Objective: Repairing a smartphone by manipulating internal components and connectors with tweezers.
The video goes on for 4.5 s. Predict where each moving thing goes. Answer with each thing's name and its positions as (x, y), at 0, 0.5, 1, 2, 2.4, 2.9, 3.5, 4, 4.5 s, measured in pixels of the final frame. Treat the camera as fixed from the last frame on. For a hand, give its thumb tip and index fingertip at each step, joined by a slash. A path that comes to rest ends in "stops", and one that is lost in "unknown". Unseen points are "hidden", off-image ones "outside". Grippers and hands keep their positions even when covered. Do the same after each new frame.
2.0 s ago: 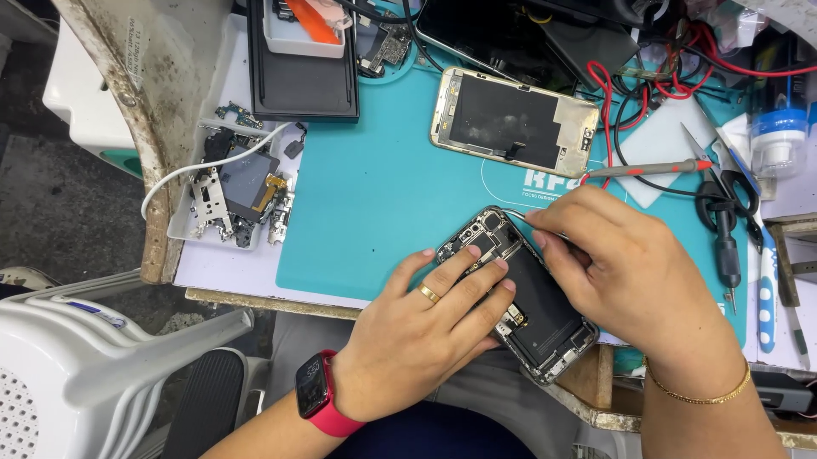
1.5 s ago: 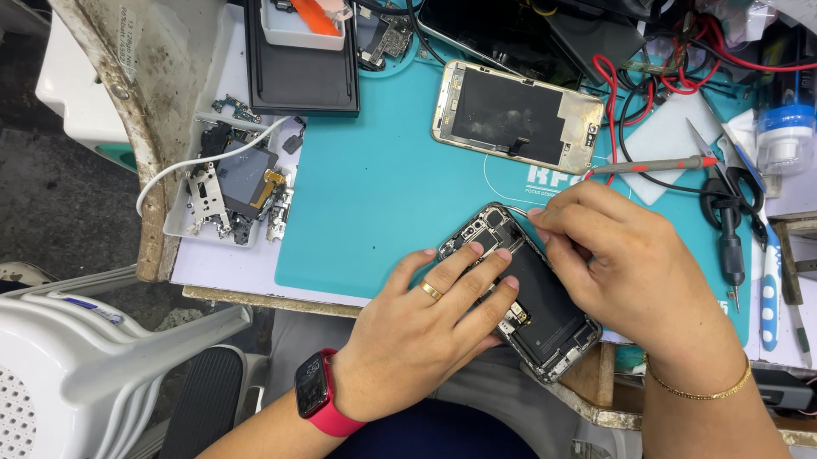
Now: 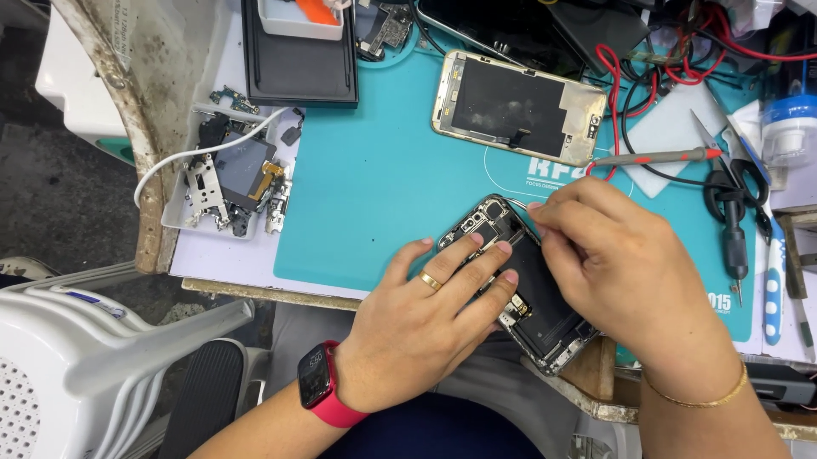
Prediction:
right hand: (552, 225)/(533, 218) (541, 226)/(533, 220) (543, 229)/(541, 227) (538, 223)/(526, 223) (545, 226)/(528, 217) (543, 227)/(526, 216) stops

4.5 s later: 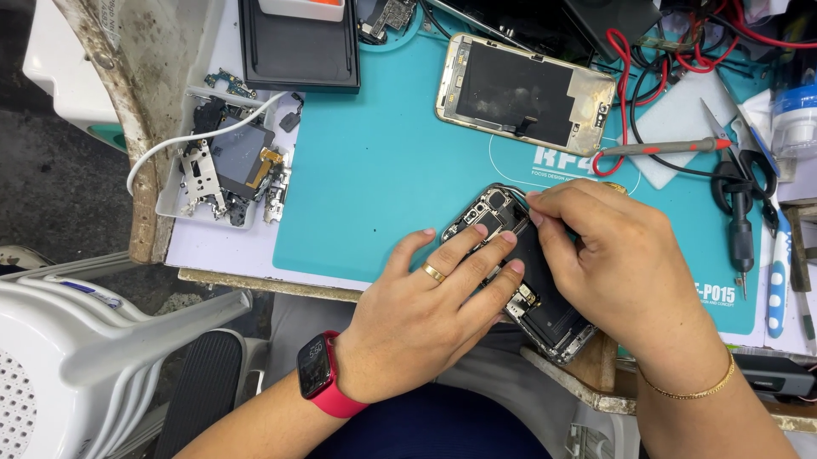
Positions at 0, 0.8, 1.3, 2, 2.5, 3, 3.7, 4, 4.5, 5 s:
curved metal tweezers: (532, 207) (537, 200) (549, 195) (532, 205) (532, 203) (545, 201) (532, 236) (540, 200) (535, 201) (529, 197)
left hand: (502, 298)/(517, 268) (502, 300)/(514, 269) (500, 299)/(515, 270) (502, 298)/(516, 268) (500, 297)/(517, 268) (508, 319)/(515, 274) (471, 317)/(496, 292) (502, 353)/(520, 342) (505, 323)/(507, 280) (504, 318)/(509, 279)
right hand: (544, 214)/(530, 209) (539, 207)/(533, 204) (550, 202)/(543, 197) (547, 213)/(532, 207) (542, 209)/(530, 208) (549, 205)/(545, 203) (543, 243)/(535, 234) (558, 208)/(546, 209) (549, 204)/(537, 205) (542, 201)/(528, 197)

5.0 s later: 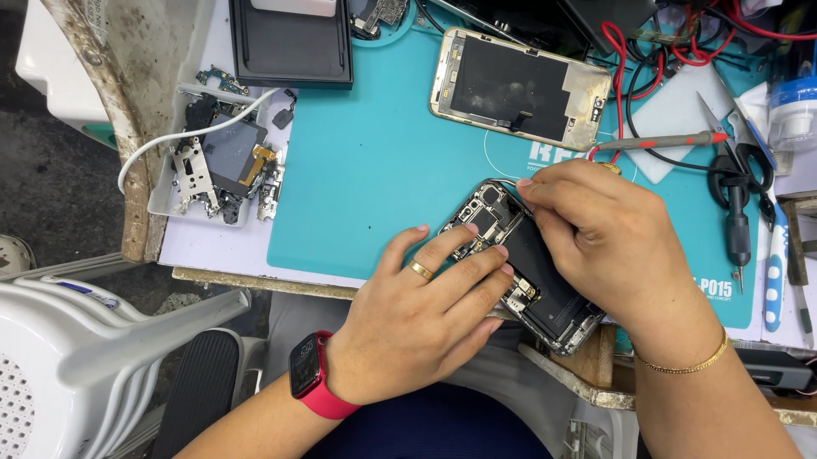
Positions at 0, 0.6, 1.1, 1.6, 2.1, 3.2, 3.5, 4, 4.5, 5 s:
curved metal tweezers: (525, 193) (529, 194) (545, 191) (493, 259) (489, 261) (495, 277) (521, 235) (540, 187) (525, 198) (523, 196)
left hand: (500, 314)/(505, 275) (497, 313)/(505, 277) (495, 316)/(501, 276) (435, 261)/(459, 243) (448, 265)/(461, 245) (446, 282)/(450, 303) (445, 287)/(470, 292) (490, 315)/(503, 264) (492, 306)/(497, 246) (492, 307)/(501, 246)
right hand: (537, 196)/(523, 193) (547, 199)/(532, 199) (555, 197)/(551, 198) (504, 268)/(496, 257) (502, 272)/(489, 258) (509, 285)/(498, 273) (532, 248)/(528, 235) (545, 192)/(538, 188) (539, 201)/(531, 203) (542, 203)/(525, 199)

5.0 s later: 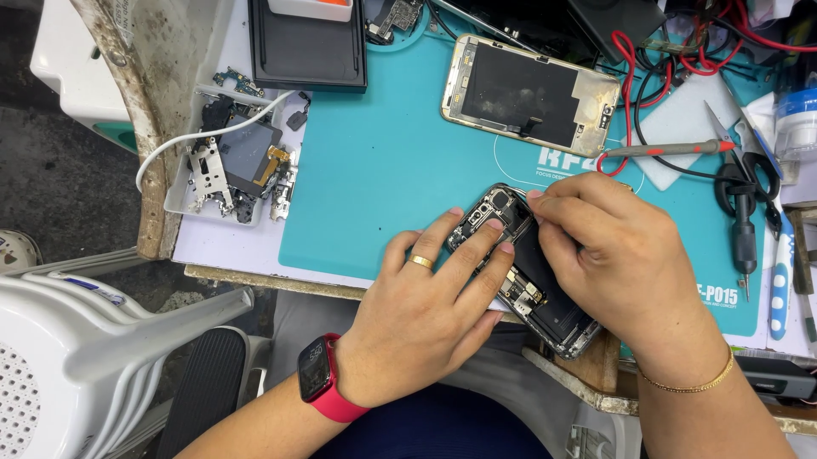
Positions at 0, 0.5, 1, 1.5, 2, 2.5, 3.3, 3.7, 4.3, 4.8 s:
right hand: (550, 209)/(533, 205) (540, 204)/(527, 196) (551, 203)/(533, 199) (548, 202)/(533, 201) (542, 199)/(525, 192) (544, 200)/(529, 193) (543, 200)/(526, 195) (541, 198)/(522, 191) (541, 198)/(524, 196) (541, 200)/(529, 196)

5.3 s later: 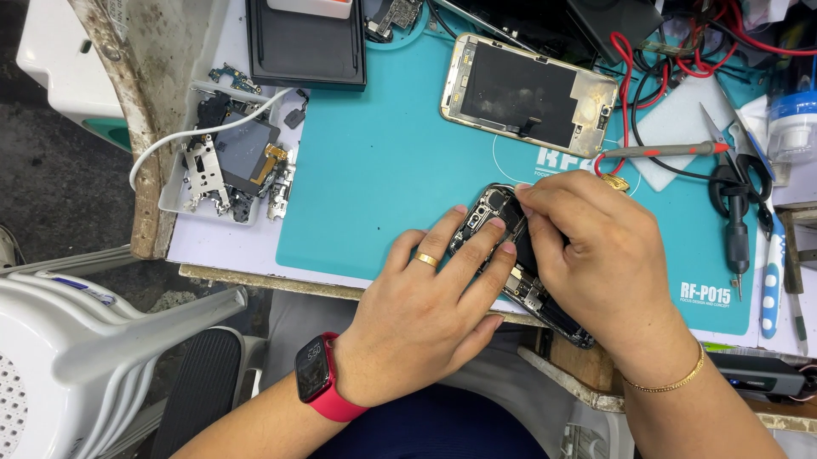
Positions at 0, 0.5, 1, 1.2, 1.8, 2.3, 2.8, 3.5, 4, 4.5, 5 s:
opened smartphone body with exposed battery: (522, 266) (527, 266) (525, 266) (526, 267) (531, 266) (539, 267) (509, 275) stops
curved metal tweezers: (517, 194) (530, 196) (521, 196) (519, 195) (562, 182) (589, 229) (559, 232) (534, 219) (521, 215) (517, 213) (514, 208)
right hand: (536, 201)/(522, 197) (541, 199)/(529, 200) (535, 200)/(523, 197) (533, 201)/(522, 198) (563, 189)/(554, 176) (564, 235)/(583, 261) (536, 236)/(541, 262) (533, 224)/(533, 224) (525, 220)/(521, 221) (523, 221)/(518, 220) (523, 216)/(515, 210)

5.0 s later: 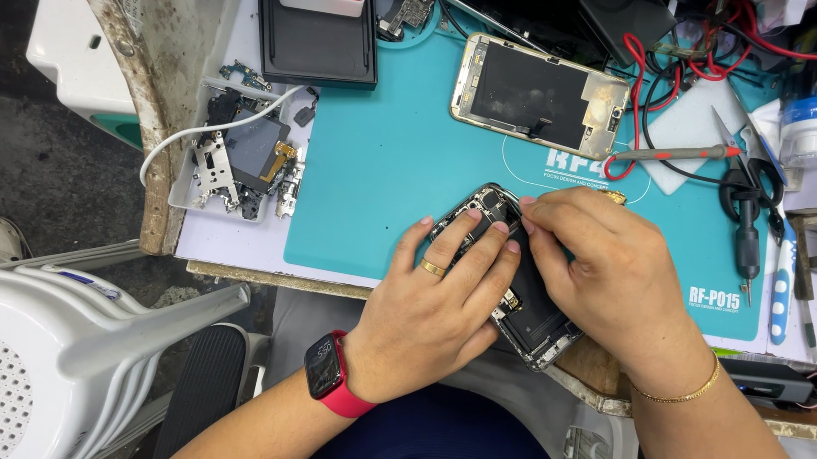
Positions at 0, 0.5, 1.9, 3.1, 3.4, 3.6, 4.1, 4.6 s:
left hand: (490, 311)/(513, 247) (499, 311)/(512, 249) (497, 312)/(514, 250) (505, 330)/(517, 251) stops

